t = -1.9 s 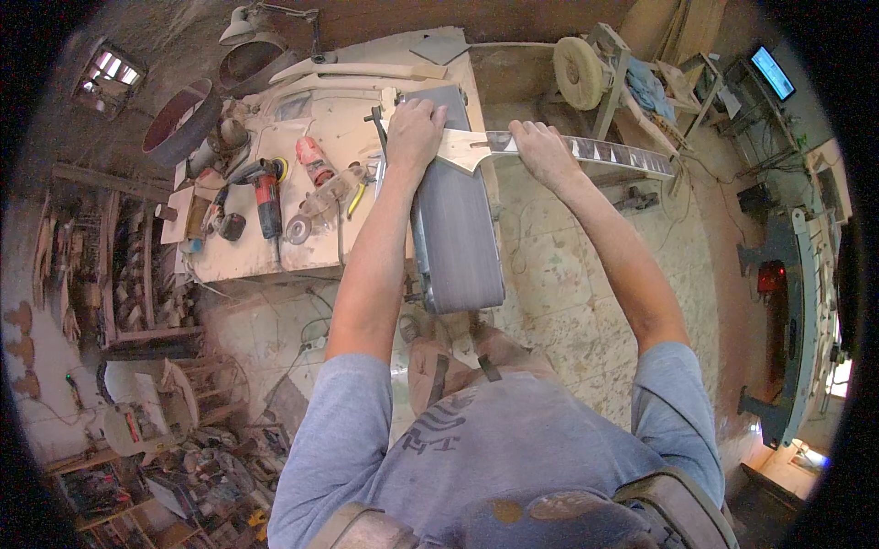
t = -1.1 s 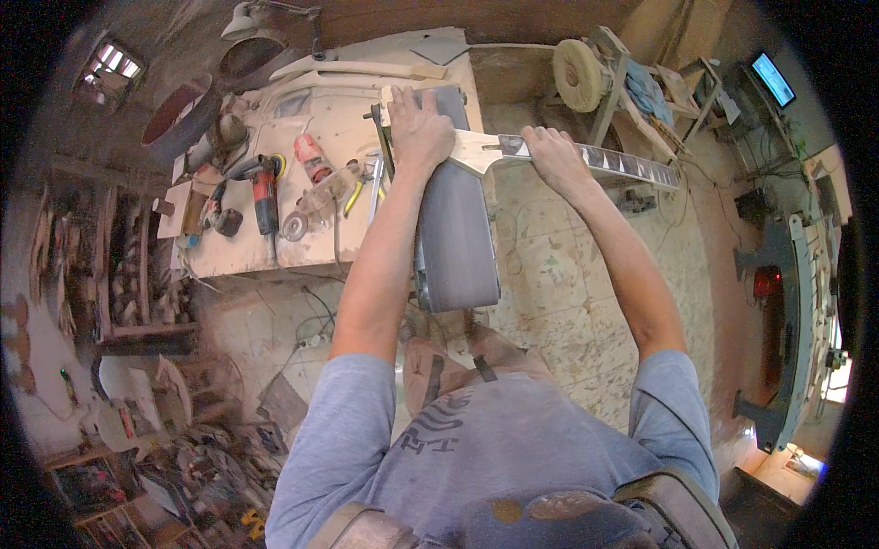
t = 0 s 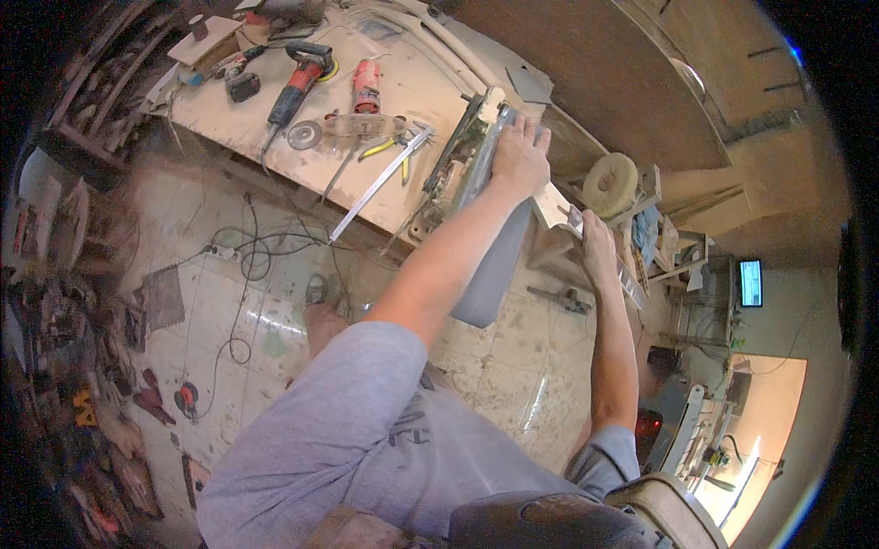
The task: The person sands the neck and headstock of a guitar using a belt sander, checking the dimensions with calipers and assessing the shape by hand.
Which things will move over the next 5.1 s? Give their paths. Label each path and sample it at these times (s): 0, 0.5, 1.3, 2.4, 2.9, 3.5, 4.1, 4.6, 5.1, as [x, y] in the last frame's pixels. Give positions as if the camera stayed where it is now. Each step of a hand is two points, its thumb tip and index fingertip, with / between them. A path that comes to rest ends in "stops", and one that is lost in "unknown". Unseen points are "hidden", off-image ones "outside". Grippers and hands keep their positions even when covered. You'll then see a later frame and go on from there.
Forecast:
wooden guitar neck with headstock: [588, 231] [576, 216] [565, 212] [566, 214] [578, 228] [591, 237] [578, 216] [578, 225] [590, 230]
left hand: [540, 157]/[541, 129] [515, 144]/[521, 115] [508, 131]/[521, 104] [509, 134]/[521, 105] [522, 149]/[533, 121] [537, 161]/[542, 130] [518, 144]/[516, 118] [523, 149]/[523, 123] [534, 157]/[533, 130]
right hand: [585, 238]/[585, 222] [571, 216]/[570, 207] [558, 212]/[561, 199] [560, 210]/[563, 202] [574, 227]/[574, 214] [588, 238]/[586, 224] [571, 219]/[571, 203] [574, 228]/[575, 208] [586, 229]/[583, 212]

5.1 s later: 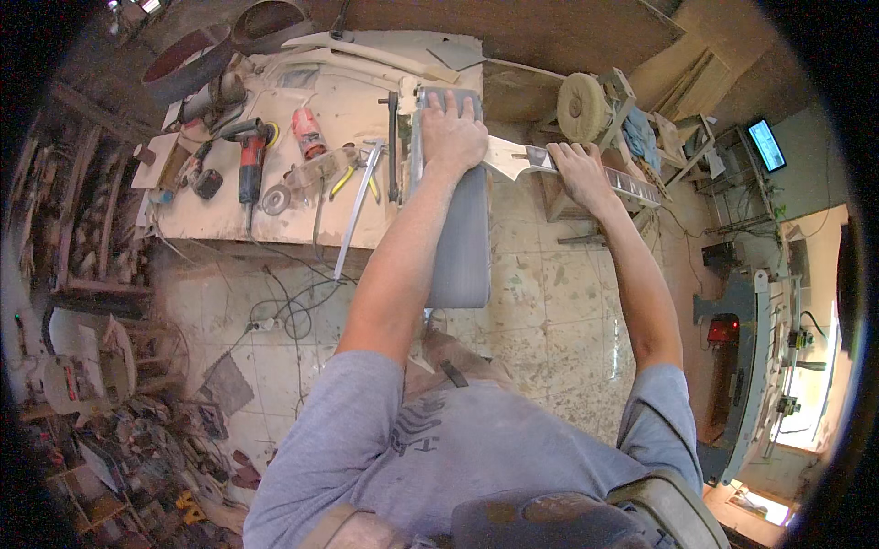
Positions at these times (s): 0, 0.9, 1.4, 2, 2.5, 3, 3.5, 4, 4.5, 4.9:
wooden guitar neck with headstock: [566, 163] [537, 150] [534, 153] [547, 165] [552, 169] [543, 164] [537, 165] [553, 186] [557, 203] [563, 201]
left hand: [476, 121]/[464, 96] [441, 115]/[432, 92] [441, 112]/[434, 89] [460, 112]/[460, 88] [472, 116]/[472, 91] [459, 112]/[459, 90] [453, 111]/[454, 89] [477, 121]/[481, 98] [485, 127]/[487, 103] [494, 126]/[494, 102]
right hand: [563, 164]/[552, 148] [532, 153]/[524, 138] [533, 162]/[524, 141] [543, 168]/[539, 154] [549, 171]/[545, 158] [539, 169]/[536, 155] [532, 168]/[530, 154] [550, 192]/[546, 173] [548, 214]/[549, 188] [557, 215]/[558, 189]

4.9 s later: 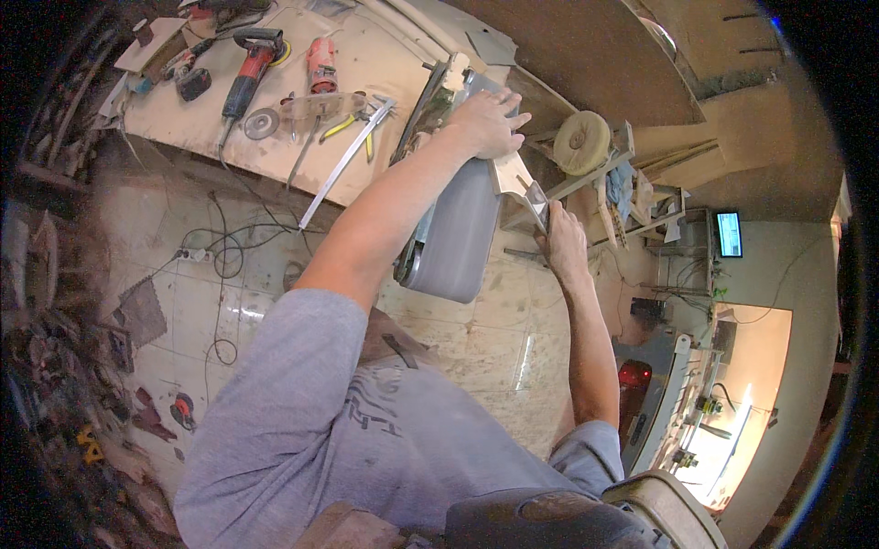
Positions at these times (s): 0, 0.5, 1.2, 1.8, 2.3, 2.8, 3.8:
wooden guitar neck with headstock: [552, 225] [555, 219] [550, 199] [546, 188] [549, 186] [551, 188] [564, 202]
left hand: [519, 135]/[526, 112] [519, 133]/[522, 109] [503, 119]/[506, 93] [493, 112]/[498, 85] [495, 112]/[498, 85] [499, 113]/[499, 86] [511, 127]/[514, 98]
right hand: [539, 234]/[550, 212] [542, 232]/[552, 205] [544, 195]/[546, 184] [539, 187]/[541, 177] [541, 186]/[543, 175] [543, 187]/[545, 176] [556, 198]/[556, 187]

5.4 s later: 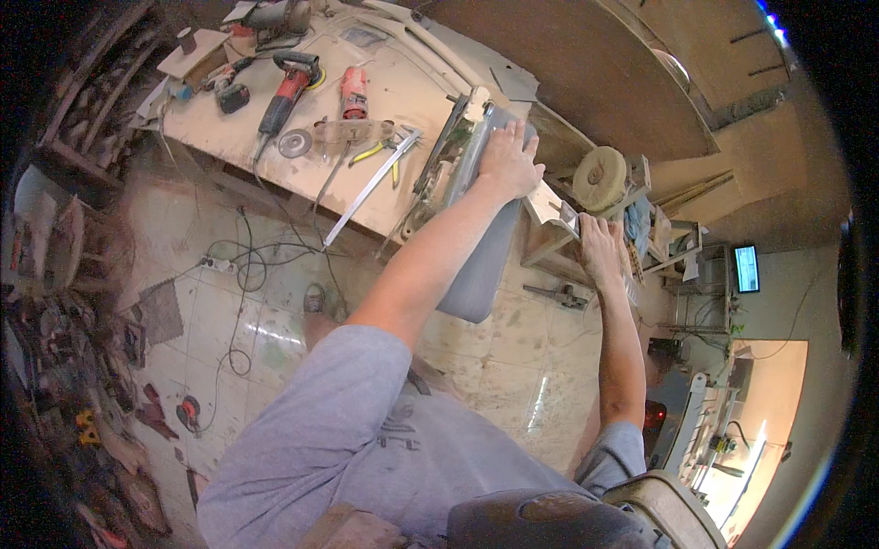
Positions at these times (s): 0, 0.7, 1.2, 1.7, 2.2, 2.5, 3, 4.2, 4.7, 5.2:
wooden guitar neck with headstock: [589, 232] [571, 214] [571, 219] [567, 217] [566, 215] [567, 216] [568, 221] [567, 215] [563, 214] [574, 231]
left hand: [540, 167]/[531, 135] [515, 147]/[504, 113] [518, 148]/[509, 115] [514, 144]/[504, 111] [511, 144]/[505, 111] [512, 144]/[505, 111] [516, 147]/[512, 116] [511, 145]/[507, 114] [508, 143]/[501, 113] [521, 153]/[513, 122]
right hand: [585, 232]/[582, 217] [565, 215]/[564, 197] [564, 219]/[565, 209] [559, 217]/[561, 206] [559, 217]/[560, 205] [558, 217]/[560, 205] [561, 223]/[563, 210] [561, 218]/[562, 202] [558, 217]/[560, 202] [571, 233]/[571, 212]

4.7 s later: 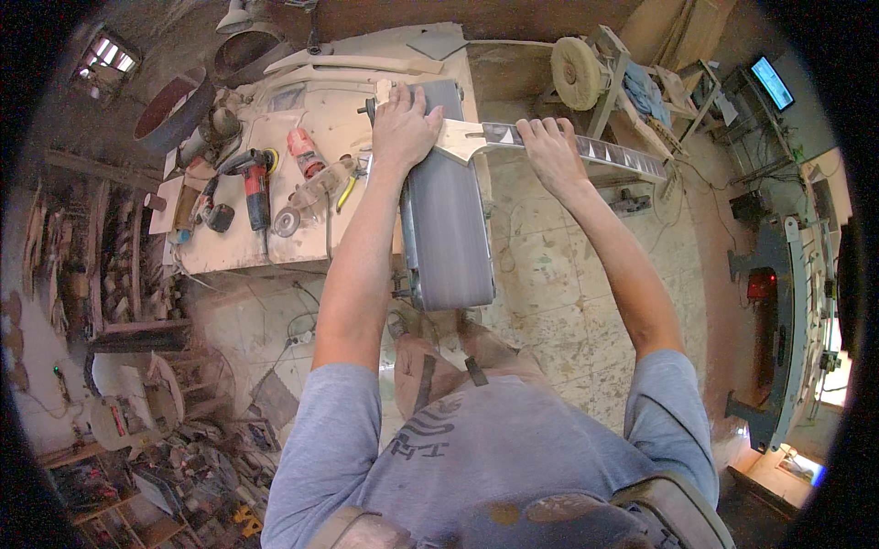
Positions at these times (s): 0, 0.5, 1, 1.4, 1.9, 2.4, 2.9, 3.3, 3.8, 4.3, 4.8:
wooden guitar neck with headstock: [536, 137] [558, 146] [558, 142] [537, 142] [590, 206] [572, 345] [550, 394] [559, 358] [597, 372] [612, 323] [552, 341]
left hand: [437, 109]/[415, 87] [457, 109]/[434, 86] [458, 109]/[434, 89] [425, 109]/[407, 81] [392, 89]/[417, 63] [500, 254]/[490, 146] [543, 290]/[534, 183] [547, 259]/[528, 172] [622, 347]/[586, 213] [633, 310]/[606, 209] [486, 217]/[499, 179]
right hand: [533, 143]/[525, 128] [557, 150]/[542, 130] [559, 144]/[541, 125] [536, 145]/[522, 123] [577, 207]/[582, 186] [564, 317]/[583, 291] [553, 397]/[558, 345] [560, 370]/[565, 320] [618, 352]/[572, 335] [632, 298]/[583, 304] [587, 330]/[554, 329]

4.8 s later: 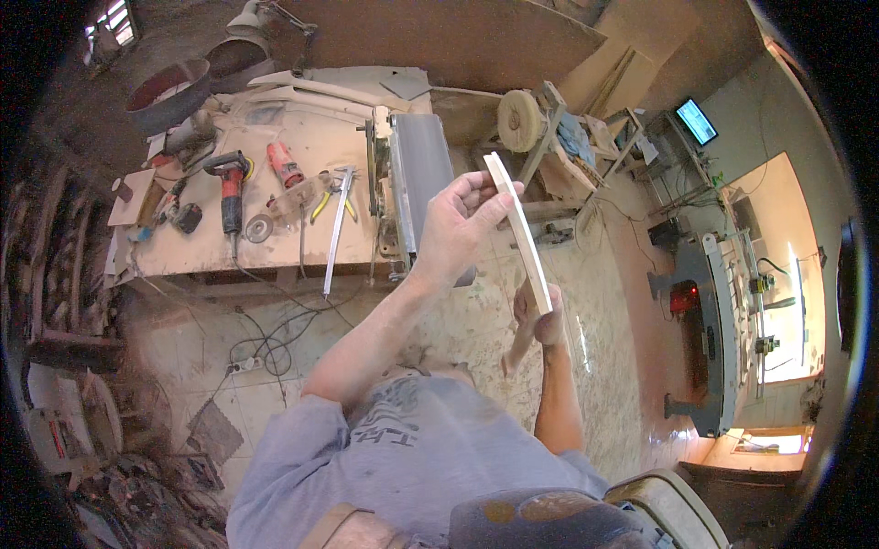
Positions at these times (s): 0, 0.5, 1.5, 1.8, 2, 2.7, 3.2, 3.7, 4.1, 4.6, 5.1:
wooden guitar neck with headstock: [534, 296] [511, 234] [490, 186] [489, 180] [488, 177] [494, 181] [500, 188] [504, 191] [505, 191] [508, 193] [511, 198]
left hand: [503, 194]/[503, 177] [488, 167]/[476, 170] [461, 149]/[445, 155] [457, 142]/[440, 149] [454, 140]/[439, 147] [456, 142]/[443, 148] [463, 149]/[449, 154] [469, 151]/[452, 155] [472, 152]/[455, 155] [473, 150]/[457, 157] [477, 152]/[462, 159]
right hand: [554, 294]/[522, 307] [484, 232]/[500, 234] [462, 188]/[483, 189] [459, 182]/[479, 180] [459, 179]/[478, 177] [468, 190]/[481, 171] [492, 196]/[493, 174] [499, 202]/[496, 177] [503, 204]/[498, 178] [506, 209]/[502, 181] [509, 210]/[505, 183]

